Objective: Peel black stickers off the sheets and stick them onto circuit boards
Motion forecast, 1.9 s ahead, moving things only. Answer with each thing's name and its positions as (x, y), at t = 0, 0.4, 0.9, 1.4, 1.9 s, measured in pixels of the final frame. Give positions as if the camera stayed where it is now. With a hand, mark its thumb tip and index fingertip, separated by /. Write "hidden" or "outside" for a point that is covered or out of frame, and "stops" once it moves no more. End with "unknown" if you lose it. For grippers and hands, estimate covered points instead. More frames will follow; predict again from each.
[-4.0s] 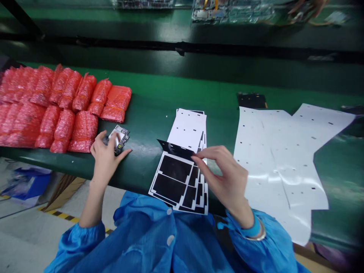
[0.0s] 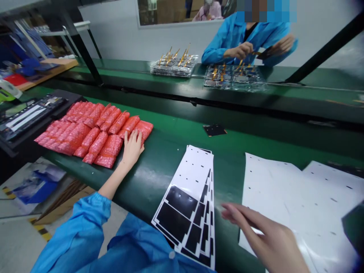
red bubble-wrap packet: (130, 126) (182, 159) (187, 166) (201, 159) (186, 155)
left hand: (141, 144)/(141, 133) (167, 172)/(173, 169) (175, 177)/(179, 174) (195, 209)/(186, 213) (166, 155)/(174, 150)
right hand: (232, 209)/(226, 208) (183, 167)/(178, 155) (180, 161)/(190, 141) (199, 152)/(201, 143) (194, 152)/(188, 149)

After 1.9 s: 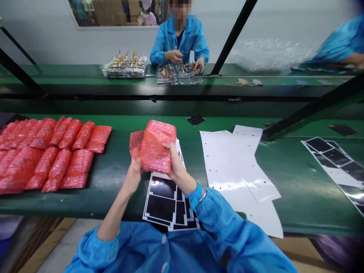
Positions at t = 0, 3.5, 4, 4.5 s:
red bubble-wrap packet: (77, 168) hidden (83, 166) (90, 175)

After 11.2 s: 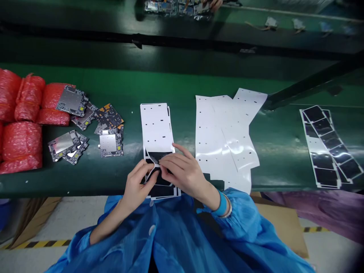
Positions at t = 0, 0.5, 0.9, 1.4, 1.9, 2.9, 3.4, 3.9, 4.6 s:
white sticker sheet: (158, 146) (157, 140) (157, 140) (157, 140) (157, 140) (157, 140) (157, 140) (157, 140) (159, 133)
black sticker: (159, 159) (146, 156) (150, 157) (169, 144) (171, 146) (168, 164) (165, 166) (168, 111) (200, 81)
circuit board: (111, 143) (111, 143) (111, 143) (110, 140) (114, 152) (157, 149) (159, 149) (168, 109) (200, 81)
black sticker: (154, 181) (154, 181) (154, 181) (154, 181) (154, 181) (154, 181) (154, 181) (154, 181) (164, 158)
left hand: (155, 171)/(156, 169) (155, 173)/(154, 159) (139, 165)/(133, 151) (108, 150)/(107, 140) (114, 166)/(102, 149) (146, 195)/(116, 138) (145, 195)/(117, 140) (163, 130)/(169, 116) (147, 168)/(147, 171)
right hand: (164, 163)/(159, 169) (163, 162)/(157, 159) (164, 154)/(167, 158) (182, 149)/(182, 151) (180, 148)/(185, 151) (179, 168)/(189, 171) (181, 168)/(191, 169) (180, 154)/(182, 143) (163, 164)/(161, 139)

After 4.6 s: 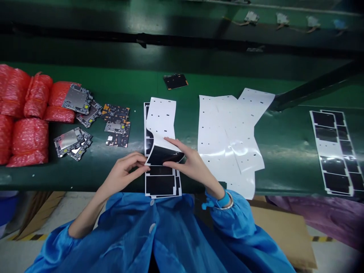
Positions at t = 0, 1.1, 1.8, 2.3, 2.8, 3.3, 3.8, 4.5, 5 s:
white sticker sheet: (161, 132) (161, 129) (210, 107) (184, 157) stops
black sticker: (164, 156) (167, 155) (209, 158) (341, 152) (149, 127) (145, 144) (177, 121) (182, 136) (167, 158)
circuit board: (116, 114) (116, 114) (116, 114) (116, 114) (116, 114) (116, 114) (120, 122) (121, 135) (157, 140)
left hand: (147, 166)/(148, 168) (162, 165)/(158, 172) (193, 160)/(195, 169) (181, 164)/(186, 157) (153, 132)/(151, 127) (144, 151)/(148, 144) (130, 130)/(127, 121) (124, 149)/(112, 130) (157, 185)/(137, 120)
right hand: (164, 163)/(163, 137) (171, 162)/(166, 166) (214, 162)/(210, 164) (349, 172)/(345, 174) (182, 145)/(182, 136) (158, 138)/(163, 137) (192, 127)/(193, 130) (194, 140)/(200, 143) (187, 161)/(195, 162)

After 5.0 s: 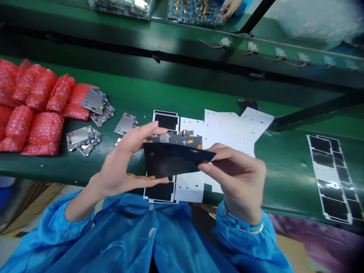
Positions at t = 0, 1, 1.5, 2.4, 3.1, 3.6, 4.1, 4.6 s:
black sticker: (176, 160) (190, 157) (217, 91) stops
circuit board: (173, 142) (198, 138) (217, 91) stops
white sticker sheet: (161, 182) (161, 182) (161, 182) (161, 156) (163, 171) (164, 158) (157, 164) (157, 164)
black sticker: (166, 122) (166, 122) (166, 122) (173, 121) (168, 133) (195, 118) (159, 138) (182, 133)
left hand: (165, 184)/(159, 123) (166, 178)/(179, 148) (173, 114)/(172, 90) (163, 133)/(158, 133) (172, 144)/(171, 148) (161, 135)/(158, 130) (161, 152)/(163, 141) (126, 124)/(126, 124)
right hand: (194, 165)/(202, 165) (198, 165)/(206, 167) (161, 157)/(171, 128) (166, 157)/(169, 138) (178, 142)/(170, 144) (209, 119)/(201, 123) (177, 135)/(176, 134) (194, 139)/(194, 139)

